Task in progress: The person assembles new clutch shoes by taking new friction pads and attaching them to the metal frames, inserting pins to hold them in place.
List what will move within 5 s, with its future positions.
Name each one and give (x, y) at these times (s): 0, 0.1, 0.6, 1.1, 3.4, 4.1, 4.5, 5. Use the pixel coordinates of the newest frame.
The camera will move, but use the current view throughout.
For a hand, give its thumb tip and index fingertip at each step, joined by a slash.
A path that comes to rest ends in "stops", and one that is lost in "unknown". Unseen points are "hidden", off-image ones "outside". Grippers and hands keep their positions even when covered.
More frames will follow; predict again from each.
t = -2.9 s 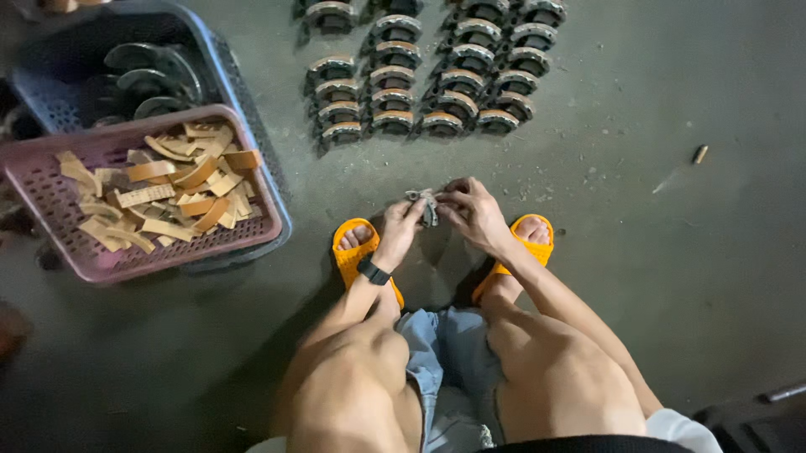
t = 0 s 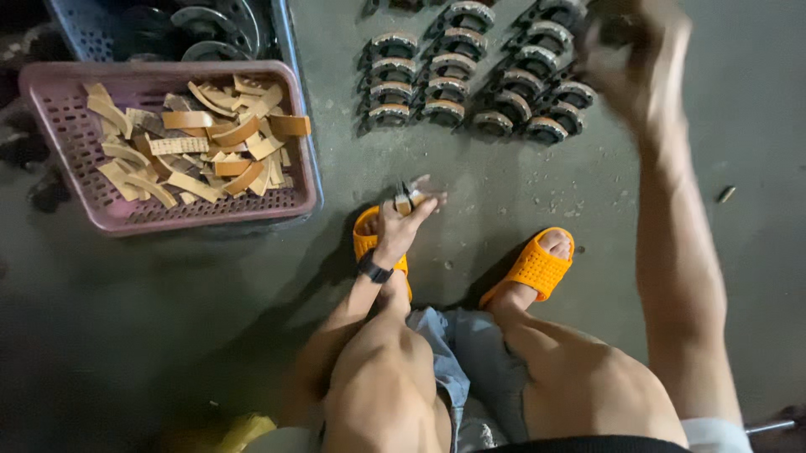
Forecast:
bunch of lined clutch shoes: (408, 199) (406, 204) (450, 204) (448, 205) (428, 194) (437, 195) (437, 202) (430, 195)
curved clutch shoe: (558, 10) (558, 10) hidden hidden hidden (472, 193) (471, 198) (480, 186)
left hand: (433, 201)/(433, 183) (434, 208)/(435, 190) (474, 214)/(471, 202) (468, 217)/(458, 220) (447, 204)/(453, 188) (457, 208)/(450, 203) (456, 214)/(448, 209) (447, 207)/(438, 210)

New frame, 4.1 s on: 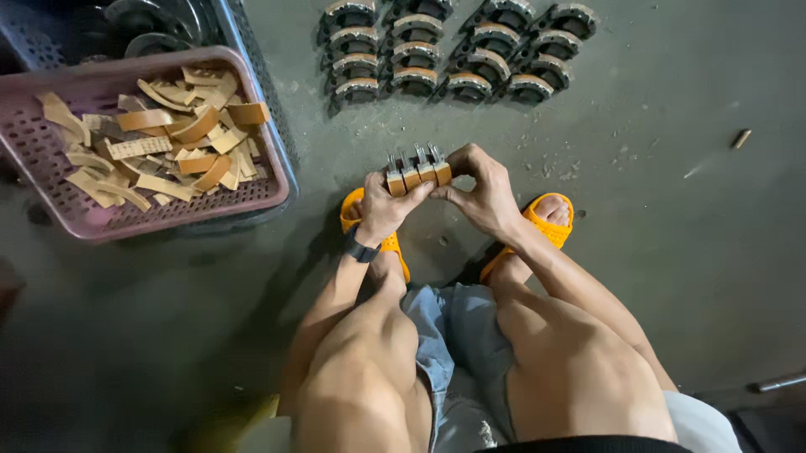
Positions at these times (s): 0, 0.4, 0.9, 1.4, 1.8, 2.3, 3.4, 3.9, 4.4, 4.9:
bunch of lined clutch shoes: (411, 174) (411, 181) (408, 173) (402, 186) (410, 192) (388, 194) (375, 187) (367, 191) (411, 159) (418, 175)
curved clutch shoe: (441, 169) (441, 175) (449, 162) (502, 92) outside outside outside stops
curved clutch shoe: (417, 28) (417, 28) (417, 28) (417, 28) (417, 28) (417, 28) (408, 21) (426, 28) (445, 154) (448, 172)
left hand: (433, 185)/(425, 181) (432, 192)/(423, 187) (426, 185)/(418, 189) (426, 192)/(427, 180) (429, 201)/(435, 185) (405, 200)/(411, 187) (395, 199)/(399, 186) (386, 197)/(393, 183) (434, 170)/(429, 166) (446, 185)/(437, 181)
right hand: (429, 193)/(446, 169) (428, 197)/(448, 177) (446, 177)/(455, 158) (504, 100)/(504, 84) outside (497, 13)/outside (407, 28)/outside (426, 48)/(436, 32) (429, 182)/(447, 148) (438, 192)/(455, 169)

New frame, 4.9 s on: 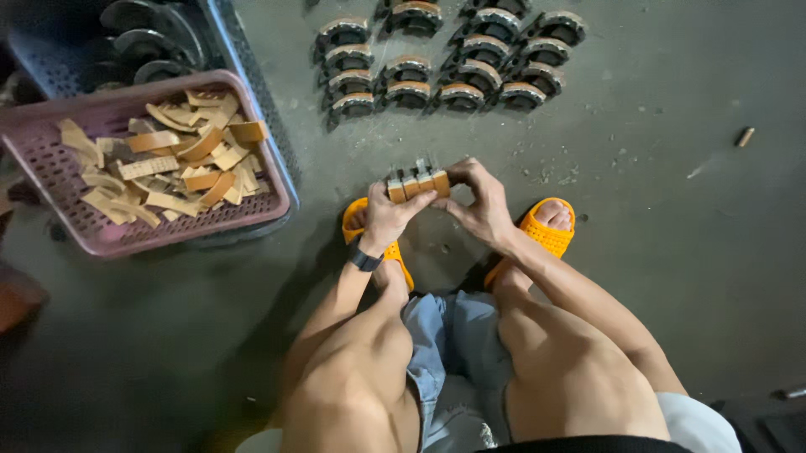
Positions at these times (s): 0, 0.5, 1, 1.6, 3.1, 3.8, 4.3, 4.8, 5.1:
bunch of lined clutch shoes: (411, 185) (397, 193) (385, 192) (414, 189) (412, 182) (408, 184) (415, 179) (305, 350) (307, 413)
curved clutch shoe: (441, 181) (456, 154) (413, 45) stops
left hand: (438, 194)/(429, 190) (428, 197)/(421, 190) (402, 196)/(406, 181) (415, 194)/(424, 188) (405, 164)/(408, 168) (428, 176)/(417, 178) (408, 177)/(411, 181) (304, 348)/(306, 343) (312, 388)/(318, 387)
right hand: (430, 201)/(446, 178) (453, 160)/(456, 146) (434, 43)/(427, 26) (420, 213)/(427, 179) (436, 170)/(431, 162) (428, 188)/(427, 166) (420, 203)/(429, 164) (303, 375)/(298, 339) (306, 434)/(294, 404)

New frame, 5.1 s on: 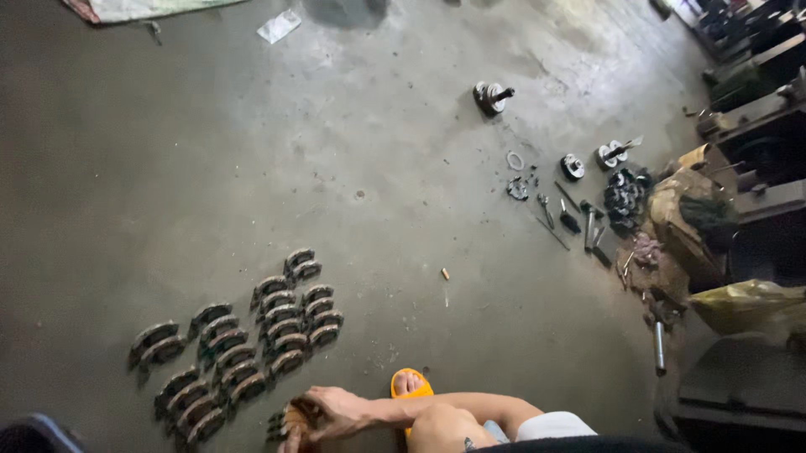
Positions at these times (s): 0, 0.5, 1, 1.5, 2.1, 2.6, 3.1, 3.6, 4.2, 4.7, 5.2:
bunch of lined clutch shoes: (297, 418) (433, 238) (513, 201) (520, 211) (528, 191) stops
curved clutch shoe: (452, 81) (452, 81) (452, 81) (452, 81) (452, 81) (452, 81) (452, 81) (463, 90) (435, 206) (445, 214) (478, 206)
left hand: (307, 392)/(308, 393) (440, 254)/(446, 259) (499, 234)/(501, 216) (493, 231)/(496, 222) (476, 222)/(484, 214) (470, 217)/(478, 210) (454, 213)/(464, 207) (453, 214)/(462, 208) (439, 203)/(451, 200) (447, 212)/(456, 197) (482, 203)/(491, 190)
right hand: (305, 438)/(293, 405) (431, 264)/(438, 235) (508, 223)/(527, 181) (509, 235)/(525, 187) (521, 191)/(530, 166) (511, 142)/(507, 136) (491, 84)/(496, 63) (472, 82)/(483, 71) (466, 204)/(465, 199) (479, 213)/(478, 209) (536, 125)/(539, 117)

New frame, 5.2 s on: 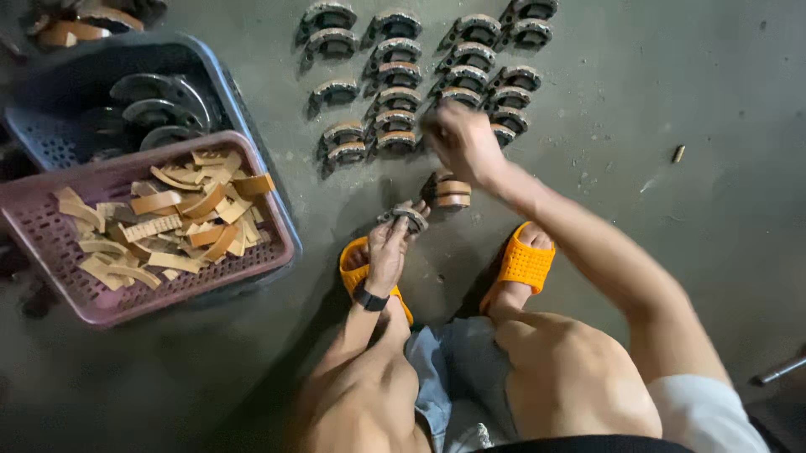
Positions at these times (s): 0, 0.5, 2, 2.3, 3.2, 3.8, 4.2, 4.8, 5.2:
curved clutch shoe: (407, 219) (382, 210) (395, 194) (395, 190) stops
curved clutch shoe: (327, 16) outside (601, 76) stops
curved clutch shoe: (502, 135) (502, 135) (502, 135) (493, 139) (532, 35) stops
curved clutch shoe: (397, 25) (397, 25) (397, 25) (397, 25) (397, 25) (397, 25) outside hidden hidden
left hand: (408, 216)/(413, 201) (383, 209)/(390, 193) (403, 194)/(390, 186) (399, 186)/(389, 178) (385, 185)/(380, 187) (384, 186)/(384, 186) (387, 187)/(381, 187) stops
right hand: (421, 132)/(420, 124) outside (506, 163)/(513, 144) (500, 164)/(510, 138) (542, 35)/(540, 38) (459, 53)/(465, 34) (393, 10)/(402, 8) (580, 8)/(596, 30) (495, 119)/(500, 105)

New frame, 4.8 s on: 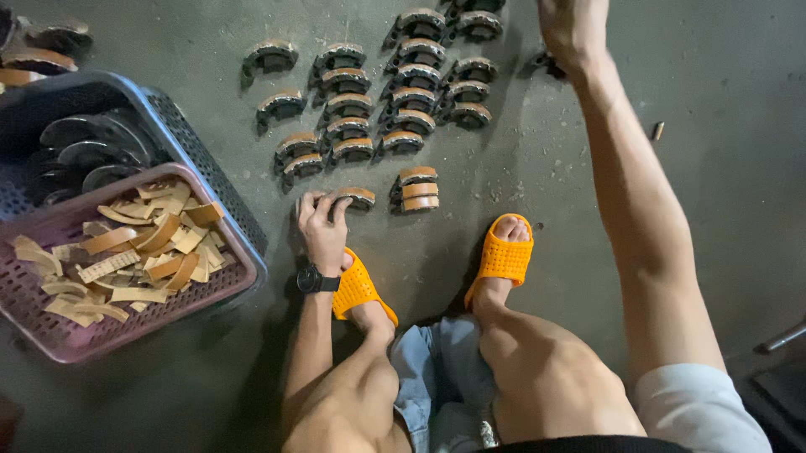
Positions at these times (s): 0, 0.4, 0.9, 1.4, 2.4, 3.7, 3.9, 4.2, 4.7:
curved clutch shoe: (413, 99) (413, 99) (413, 99) (413, 99) (532, 67) hidden hidden hidden hidden
curved clutch shoe: (469, 92) (469, 92) (469, 92) (469, 92) (469, 92) (375, 189) (368, 201) (342, 224) (348, 222)
left hand: (345, 197)/(341, 199) (346, 195)/(339, 199) (346, 196)/(340, 198) (340, 203)/(333, 195) (334, 223)/(334, 218) (352, 211)/(344, 186) (351, 213)/(342, 187) (342, 218)/(335, 206) (353, 227)/(348, 207)
right hand: outside/(550, 12) (448, 121)/(451, 106) (518, 52)/(515, 47) (484, 105)/(484, 98) (516, 73)/(517, 57) (390, 199)/(396, 182) (382, 215)/(388, 199) (369, 222)/(369, 218) (406, 194)/(404, 192)

